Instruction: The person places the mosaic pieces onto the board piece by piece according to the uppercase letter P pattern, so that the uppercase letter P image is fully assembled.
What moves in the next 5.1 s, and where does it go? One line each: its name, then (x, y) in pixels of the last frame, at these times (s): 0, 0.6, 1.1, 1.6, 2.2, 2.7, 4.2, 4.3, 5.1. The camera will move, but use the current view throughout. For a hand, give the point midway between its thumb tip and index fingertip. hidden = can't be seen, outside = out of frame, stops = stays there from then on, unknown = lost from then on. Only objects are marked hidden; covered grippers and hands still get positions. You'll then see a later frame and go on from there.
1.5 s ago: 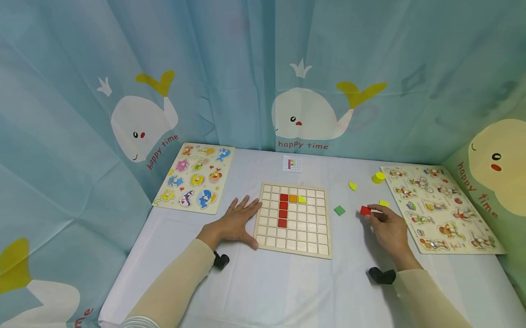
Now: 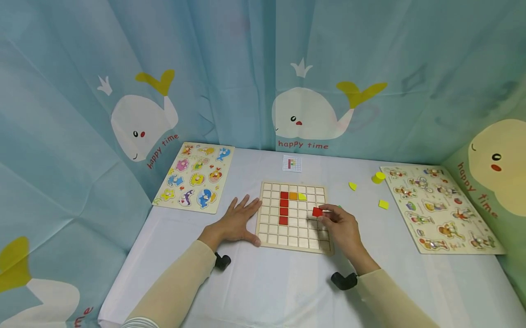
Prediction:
red square tile: (317, 212) (301, 218) (289, 224) (286, 228) stops
right hand: (330, 213) (314, 219) (302, 225) (297, 230) (296, 231) (296, 230) (295, 230) (295, 229) (305, 218)

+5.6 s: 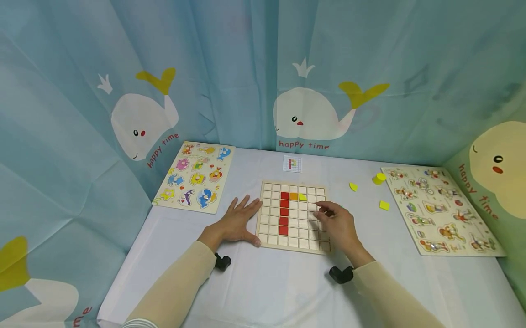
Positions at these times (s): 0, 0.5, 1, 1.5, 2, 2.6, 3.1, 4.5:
green square tile: (340, 210) (340, 210) (340, 210) (340, 210) (340, 210) (340, 210) (341, 210) (327, 201)
right hand: (326, 209) (347, 207) (362, 207) (386, 205) (390, 204) (360, 207) (354, 210) (341, 202)

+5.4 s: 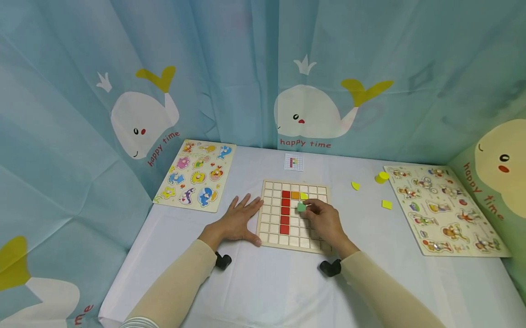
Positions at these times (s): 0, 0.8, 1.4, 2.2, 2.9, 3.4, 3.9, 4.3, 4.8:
right hand: (314, 208) (309, 211) (308, 212) (308, 212) (307, 212) (308, 210) (313, 205) (320, 201) (343, 193)

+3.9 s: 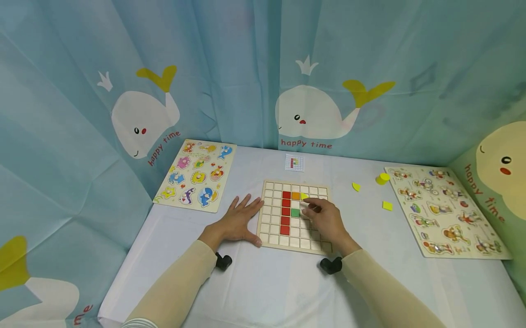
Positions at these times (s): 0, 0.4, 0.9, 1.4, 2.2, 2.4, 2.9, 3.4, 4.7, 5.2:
yellow quarter-circle tile: (356, 187) (356, 187) (356, 187) (356, 187) (351, 193) (351, 194) (351, 197) stops
right hand: (314, 206) (321, 202) (344, 194) (365, 188) (361, 194) (360, 199) stops

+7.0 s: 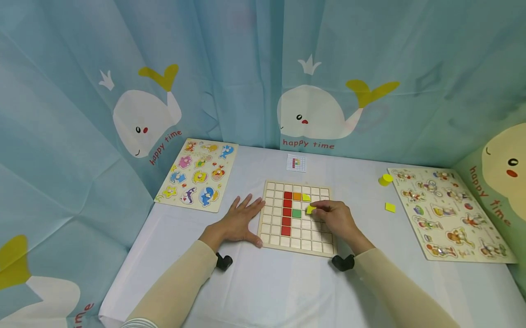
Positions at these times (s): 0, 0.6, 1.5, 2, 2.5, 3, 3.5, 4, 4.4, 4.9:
yellow square tile: (390, 208) (390, 208) (390, 208) (390, 208) (390, 208) (390, 208) (390, 208) (390, 208) (382, 204) (378, 203)
right hand: (323, 208) (317, 213) (316, 214) (317, 214) (319, 211) (341, 201) (380, 202) (406, 206) (395, 206) (393, 206)

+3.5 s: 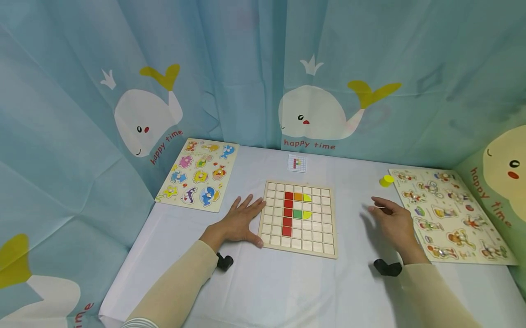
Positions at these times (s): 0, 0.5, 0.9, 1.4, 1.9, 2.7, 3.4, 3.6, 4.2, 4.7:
yellow square tile: (391, 208) (391, 208) (383, 205) (379, 204) (380, 204) (377, 206) (379, 204) (377, 204) (369, 203) (353, 200)
right hand: (381, 203) (407, 207) (396, 207) (394, 206) (393, 207) (392, 209) (394, 206) (392, 206) (383, 203) (368, 201)

